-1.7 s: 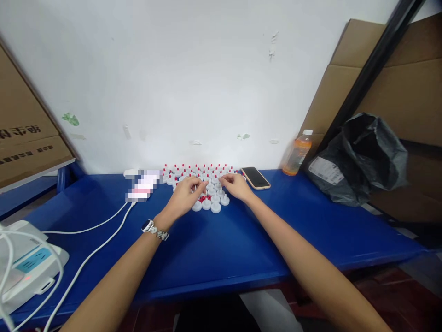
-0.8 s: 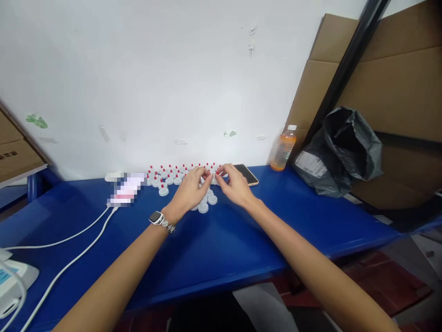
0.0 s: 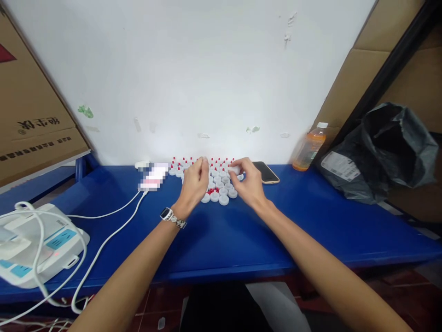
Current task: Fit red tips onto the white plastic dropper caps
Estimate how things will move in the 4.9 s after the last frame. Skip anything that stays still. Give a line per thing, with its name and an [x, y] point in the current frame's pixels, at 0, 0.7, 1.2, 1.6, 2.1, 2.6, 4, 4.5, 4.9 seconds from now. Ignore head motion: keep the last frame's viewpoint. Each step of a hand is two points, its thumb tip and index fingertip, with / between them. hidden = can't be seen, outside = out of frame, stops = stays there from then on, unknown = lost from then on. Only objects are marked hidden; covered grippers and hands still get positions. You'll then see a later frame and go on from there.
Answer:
white plastic dropper cap: [235, 171] [234, 182] [237, 176] hidden hidden hidden hidden hidden hidden
white plastic dropper cap: hidden hidden hidden [232, 175] [228, 176] [224, 185] [227, 181] [235, 175] [215, 171]
left hand: [208, 164]/[210, 176] [219, 181]/[218, 185] [232, 177]/[230, 182] [223, 173]/[223, 172] [220, 171]/[217, 180] [222, 180]/[219, 188] [224, 178]/[221, 186] [216, 179]/[215, 182] [197, 179]/[193, 189]
right hand: [232, 173]/[228, 168] [234, 181]/[233, 181] [237, 176]/[240, 177] [231, 175]/[231, 173] [234, 176]/[226, 172] [221, 186]/[220, 185] [223, 184]/[221, 180] [233, 176]/[233, 174] [215, 168]/[213, 169]

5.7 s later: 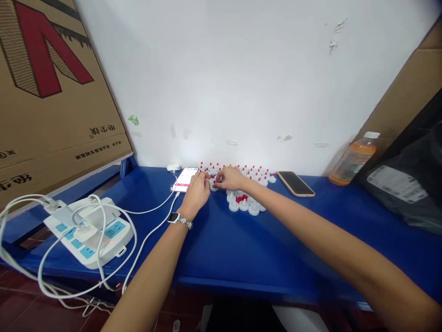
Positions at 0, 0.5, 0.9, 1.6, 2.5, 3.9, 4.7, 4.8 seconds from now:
white plastic dropper cap: hidden [245, 185] [263, 186] hidden [246, 177] hidden hidden hidden
left hand: [208, 180]/[211, 180] [243, 183]/[238, 185] [238, 169]/[236, 181] [238, 202]/[238, 200] [229, 193]/[236, 194] [247, 187]/[244, 189] [237, 182]/[236, 184] [235, 181]/[234, 183]
right hand: [214, 185]/[218, 183] [242, 186]/[241, 183] [260, 183]/[257, 182] [249, 215]/[250, 215] [244, 174]/[246, 175] [261, 183]/[258, 179] [257, 183]/[256, 183] [255, 181]/[253, 182]

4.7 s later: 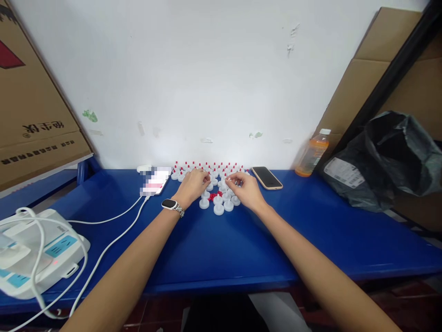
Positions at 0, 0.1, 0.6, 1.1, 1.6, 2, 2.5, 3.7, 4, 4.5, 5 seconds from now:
white plastic dropper cap: [231, 183] [230, 182] [216, 183] [222, 181] [228, 179] [233, 178] [213, 179] hidden hidden hidden hidden
white plastic dropper cap: hidden hidden hidden hidden hidden hidden hidden [232, 179] [235, 174] [209, 171] [202, 177]
left hand: [210, 181]/[209, 183] [209, 180]/[208, 183] [208, 194]/[208, 194] [203, 199]/[202, 201] [205, 196]/[205, 199] [207, 196]/[207, 193] [204, 187]/[203, 190] [211, 162]/[211, 176] [218, 184]/[218, 185] [200, 181]/[200, 186] [194, 184]/[194, 188]
right hand: [228, 181]/[227, 181] [226, 180]/[224, 180] [219, 180]/[217, 181] [209, 204]/[208, 206] [209, 199]/[211, 197] [233, 175]/[230, 180] [211, 172]/[214, 173] [229, 175]/[224, 175] [233, 174]/[231, 172] [209, 171]/[208, 172] [200, 173]/[202, 173]

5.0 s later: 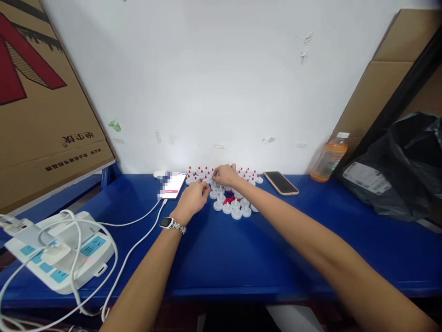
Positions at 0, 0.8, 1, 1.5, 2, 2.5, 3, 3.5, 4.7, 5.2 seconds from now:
white plastic dropper cap: hidden [244, 189] [245, 187] [262, 169] [237, 176] [230, 180] [229, 175] hidden hidden hidden
white plastic dropper cap: hidden hidden hidden hidden hidden hidden hidden [238, 190] [256, 203] [250, 180]
left hand: [209, 188]/[209, 192] [230, 183]/[230, 189] [228, 176]/[231, 186] [223, 174]/[222, 185] [222, 184]/[221, 189] [224, 188]/[222, 192] [225, 188]/[223, 192] [232, 187]/[229, 191] [240, 183]/[238, 188] [236, 183]/[234, 188]
right hand: [213, 177]/[215, 178] [234, 189]/[230, 181] [236, 184]/[232, 179] [258, 172]/[256, 168] [236, 173]/[234, 174] [230, 179]/[229, 179] [229, 169]/[229, 170] [235, 190]/[231, 185] [262, 196]/[261, 194] [248, 176]/[247, 177]

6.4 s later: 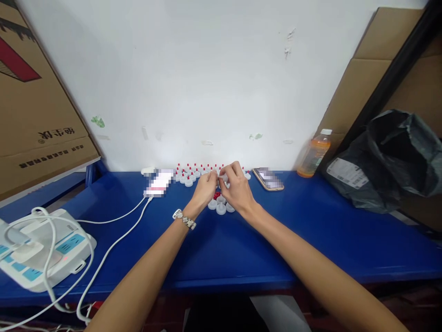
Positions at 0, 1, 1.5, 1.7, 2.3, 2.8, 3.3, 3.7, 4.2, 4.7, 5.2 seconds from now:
white plastic dropper cap: [225, 182] [238, 177] [218, 172] [214, 174] [210, 172] hidden hidden hidden hidden hidden hidden
white plastic dropper cap: hidden hidden hidden hidden hidden [224, 185] [228, 180] [245, 174] [237, 182] [228, 177] hidden
left hand: [217, 172]/[215, 183] [216, 182]/[214, 188] [208, 183]/[207, 188] [208, 184]/[207, 190] [208, 183]/[206, 189] [219, 182]/[218, 186] [207, 169]/[209, 183] [219, 185]/[217, 189] [223, 187]/[221, 191] [219, 185]/[217, 190] [219, 181]/[218, 188]
right hand: [223, 180]/[218, 177] [231, 175]/[231, 174] [217, 169]/[215, 169] [214, 174]/[212, 175] [211, 169]/[211, 169] [219, 187]/[217, 181] [230, 178]/[225, 175] [241, 173]/[240, 171] [237, 180]/[234, 181] [227, 175]/[228, 176] [220, 187]/[219, 180]

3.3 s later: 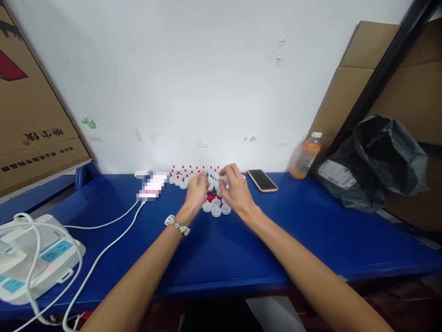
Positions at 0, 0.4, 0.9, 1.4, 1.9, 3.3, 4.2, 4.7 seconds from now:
white plastic dropper cap: [223, 182] [240, 175] [232, 184] [223, 179] hidden hidden hidden hidden
white plastic dropper cap: hidden hidden hidden hidden [221, 188] [221, 181] [223, 175] [225, 190]
left hand: [202, 171]/[204, 184] [214, 187]/[212, 191] [218, 189]/[216, 193] [214, 187]/[212, 192] [214, 183]/[213, 190] [213, 187]/[211, 193] [211, 181]/[211, 183] [216, 183]/[215, 191]
right hand: [225, 180]/[220, 177] [236, 174]/[235, 173] [232, 181]/[229, 182] [222, 177]/[223, 178] [215, 188]/[214, 182] [221, 180]/[220, 180] [219, 173]/[216, 171] [216, 189]/[214, 183]

